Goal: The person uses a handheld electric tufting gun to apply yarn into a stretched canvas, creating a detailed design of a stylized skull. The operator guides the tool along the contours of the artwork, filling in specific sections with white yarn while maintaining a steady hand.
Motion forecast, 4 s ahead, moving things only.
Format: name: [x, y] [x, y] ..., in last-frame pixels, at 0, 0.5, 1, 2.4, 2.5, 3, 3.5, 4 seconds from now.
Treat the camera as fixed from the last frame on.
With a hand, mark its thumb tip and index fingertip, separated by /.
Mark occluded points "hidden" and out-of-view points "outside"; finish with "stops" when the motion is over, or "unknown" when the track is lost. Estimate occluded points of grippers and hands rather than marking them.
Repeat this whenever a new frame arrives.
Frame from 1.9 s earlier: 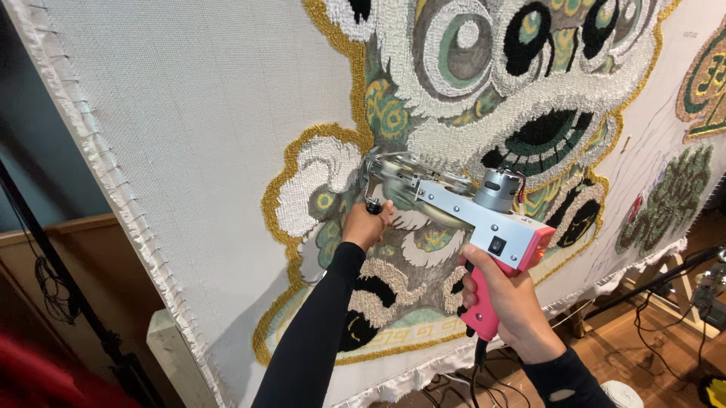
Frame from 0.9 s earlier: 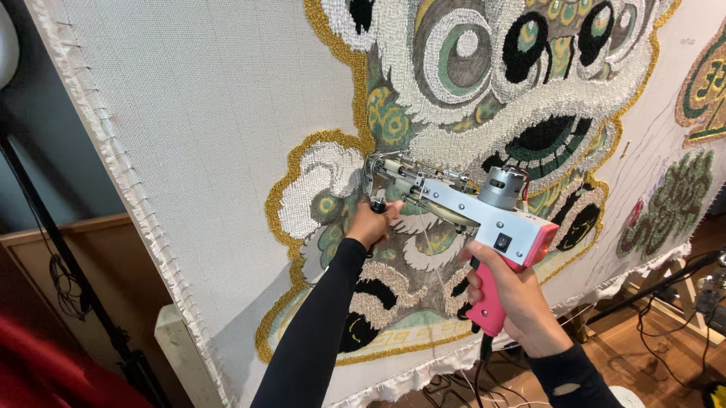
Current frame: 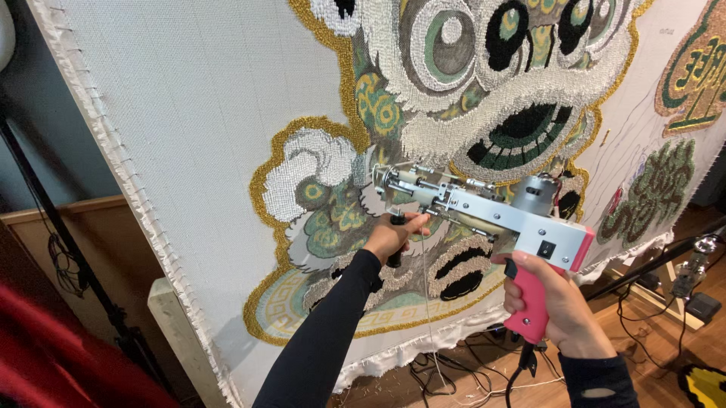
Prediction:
pink and silver tufting gun: [513, 222] [494, 230] [485, 224] [454, 209] [454, 209] [456, 201] [459, 194] [497, 197]
left hand: [424, 218]/[424, 221] [416, 235]/[415, 238] [410, 229]/[410, 235] [383, 195]/[382, 206] [382, 196]/[381, 207] [380, 188]/[379, 199] [384, 180]/[383, 186] [419, 193]/[413, 186]
right hand: [518, 258]/[498, 262] [500, 263]/[481, 269] [487, 256]/[473, 263] [442, 233]/[440, 239] [442, 233]/[443, 238] [443, 225]/[441, 239] [446, 218]/[443, 231] [494, 230]/[481, 235]

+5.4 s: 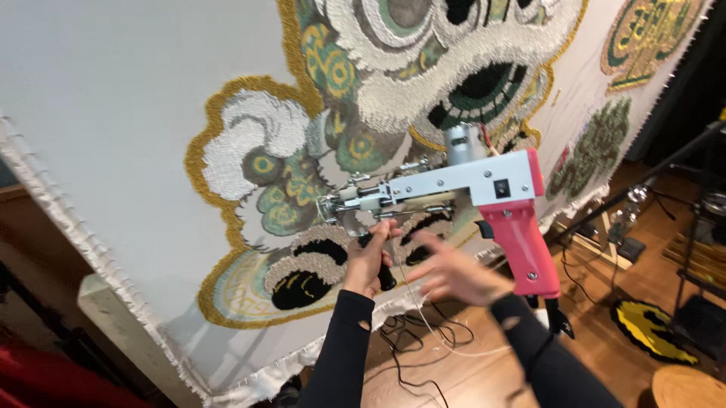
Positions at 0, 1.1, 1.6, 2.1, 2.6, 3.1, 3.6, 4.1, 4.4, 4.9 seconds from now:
pink and silver tufting gun: [456, 187] [398, 273] [381, 291] [401, 270] [427, 265] [433, 246] [438, 232] [435, 231] [435, 229] [449, 214]
white yarn strand: [413, 297] [557, 138] [504, 218] [426, 291] stops
left hand: [383, 224]/[393, 224] [330, 300]/[325, 305] [313, 320]/[311, 324] [329, 312]/[330, 311] [347, 300]/[351, 298] [360, 275]/[359, 276] [372, 266]/[368, 264] [367, 267]/[367, 258] [364, 265]/[363, 258] [378, 243]/[379, 243]
right hand: [436, 262]/[419, 242] [561, 41]/[529, 54] [515, 194]/[512, 185] [534, 188]/[481, 200] [485, 256]/[453, 288] [489, 238]/[459, 266] [499, 230]/[452, 250] [501, 231]/[446, 250] [494, 225]/[442, 249] [508, 211]/[459, 237]

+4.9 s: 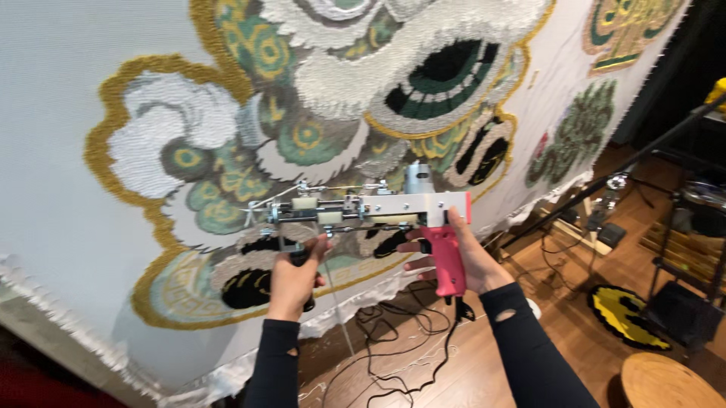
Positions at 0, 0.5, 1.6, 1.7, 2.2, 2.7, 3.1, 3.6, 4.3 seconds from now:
pink and silver tufting gun: [397, 210] [425, 200] [443, 180] [440, 180] [437, 183] [417, 175] [425, 175] [420, 173] [401, 169]
left hand: [322, 240]/[325, 240] [350, 230]/[354, 230] [366, 216]/[367, 223] [365, 220]/[366, 226] [358, 215]/[359, 221] [335, 203]/[336, 213] [341, 197]/[337, 210] [337, 194]/[330, 209] [324, 189]/[319, 197]
right hand: [455, 208]/[408, 234] [482, 198]/[434, 224] [501, 179]/[448, 195] [499, 182]/[448, 197] [476, 198]/[451, 210] [438, 215]/[436, 216] [446, 219]/[447, 220] [435, 217]/[436, 216] [411, 215]/[416, 213]

